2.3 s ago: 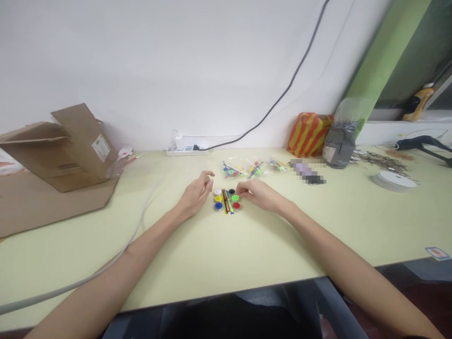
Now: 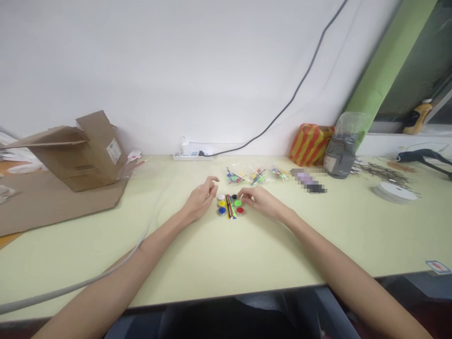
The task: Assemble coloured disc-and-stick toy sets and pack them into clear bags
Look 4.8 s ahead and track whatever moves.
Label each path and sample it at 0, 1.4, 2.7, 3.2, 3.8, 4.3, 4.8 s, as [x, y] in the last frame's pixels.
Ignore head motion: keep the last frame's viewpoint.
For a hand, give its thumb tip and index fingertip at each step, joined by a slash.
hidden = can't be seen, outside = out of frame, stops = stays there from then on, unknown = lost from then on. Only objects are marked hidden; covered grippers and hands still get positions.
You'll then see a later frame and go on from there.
clear plastic bag: [237, 175] [236, 176] [239, 144] [204, 168] [203, 179] [195, 176] [197, 173]
red toy disc: hidden hidden [235, 178] hidden hidden hidden [254, 176]
red toy stick: hidden hidden [233, 179] hidden hidden hidden [253, 171]
left hand: [217, 187]/[220, 183] [209, 194]/[211, 188] [209, 193]/[210, 184] [193, 168]/[202, 166] [197, 180]/[190, 162] [210, 194]/[210, 184] [209, 193]/[212, 185]
right hand: [245, 200]/[238, 200] [243, 180]/[240, 182] [250, 135]/[243, 139] [216, 174]/[209, 175] [231, 182]/[235, 185] [229, 176]/[233, 178] [254, 174]/[255, 181]

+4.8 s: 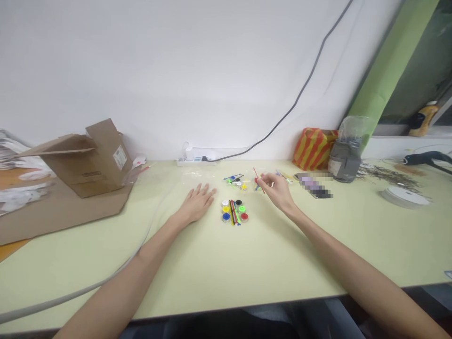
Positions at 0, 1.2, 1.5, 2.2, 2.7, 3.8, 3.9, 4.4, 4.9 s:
red toy disc: [258, 181] [240, 191] [235, 198] [238, 204] [236, 200] [248, 200] stops
red toy stick: [257, 176] [240, 188] [233, 193] [244, 195] [255, 192] [253, 195] [253, 195] [256, 197] [257, 203]
left hand: [213, 198]/[216, 190] [222, 194]/[225, 180] [236, 202]/[235, 201] [236, 206]/[238, 208] [239, 206]/[232, 202] [203, 203]/[203, 207] stops
right hand: [258, 179]/[259, 186] [241, 192]/[241, 197] [237, 198]/[238, 199] [244, 200]/[246, 203] [236, 199]/[240, 202] [248, 200]/[247, 200] [248, 200]/[247, 200] [261, 196]/[258, 193] [259, 201]/[261, 205]

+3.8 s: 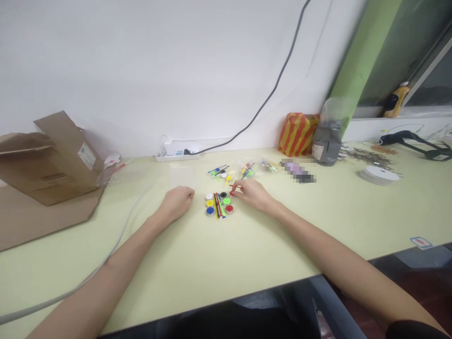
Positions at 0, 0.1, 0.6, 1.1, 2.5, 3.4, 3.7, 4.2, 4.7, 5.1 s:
red toy stick: [239, 187] [238, 187] [242, 189] [242, 195] [242, 201] [243, 204] stops
right hand: [233, 192]/[233, 193] [233, 193]/[233, 193] [246, 187]/[243, 185] [245, 193]/[247, 196] [246, 198]/[244, 201] [246, 200]/[243, 202] [246, 200]/[243, 202] [246, 200]/[243, 203] [245, 187]/[239, 186] [231, 178]/[226, 180]

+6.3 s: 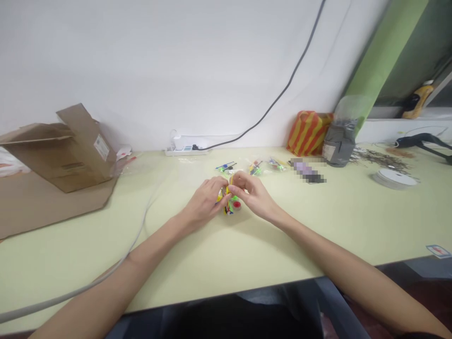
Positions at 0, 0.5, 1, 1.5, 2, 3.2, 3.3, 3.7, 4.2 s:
yellow toy disc: [228, 189] [228, 194] [236, 196] [230, 196] [212, 183] [206, 185] stops
yellow toy stick: [230, 183] [231, 187] [239, 192] [237, 185] [260, 180] [257, 198] stops
left hand: [230, 195]/[230, 192] [232, 199]/[228, 201] [234, 201]/[232, 200] [231, 199]/[226, 202] [215, 186]/[210, 190] [209, 186]/[201, 191] stops
right hand: [228, 187]/[235, 191] [228, 189]/[236, 193] [233, 191]/[237, 192] [232, 192]/[236, 194] [258, 184]/[258, 185] [255, 194]/[255, 197] stops

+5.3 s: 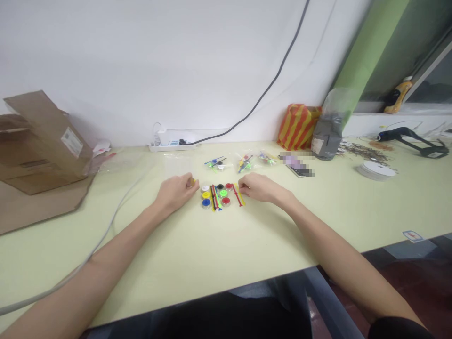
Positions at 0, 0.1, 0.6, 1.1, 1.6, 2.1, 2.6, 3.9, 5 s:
yellow toy disc: [194, 181] [194, 180] [194, 176] [196, 176] [210, 182] [222, 175] [231, 189] [232, 194] [232, 193]
left hand: [198, 182]/[190, 188] [198, 180]/[191, 186] [199, 177]/[194, 180] [201, 177]/[196, 177] [213, 185]/[206, 181] [207, 185]/[205, 175] [186, 182]/[193, 186] [189, 185]/[195, 189] [188, 185]/[195, 190]
right hand: [244, 190]/[246, 196] [244, 190]/[246, 196] [245, 191]/[246, 197] [244, 191]/[245, 197] [220, 182]/[219, 184] [224, 178]/[222, 179] [235, 188]/[231, 192] [235, 190]/[232, 194] [220, 171]/[220, 172]

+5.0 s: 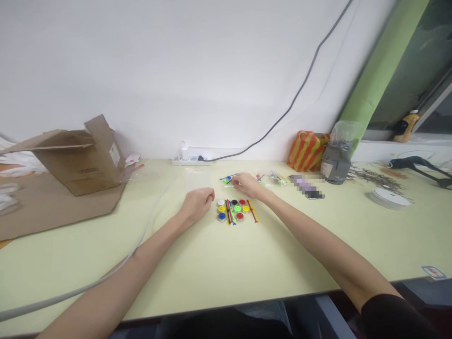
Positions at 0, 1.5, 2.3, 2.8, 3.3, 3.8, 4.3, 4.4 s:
white toy disc: [235, 184] [220, 189] stops
white toy stick: [235, 186] [260, 202] [266, 206] [265, 207] [260, 211] stops
left hand: [208, 197]/[213, 203] [219, 193]/[218, 195] [221, 194]/[220, 197] stops
right hand: [235, 186]/[235, 187] [261, 201]/[261, 202] [269, 205]/[266, 207] [268, 205]/[264, 206] [260, 206]/[258, 208] stops

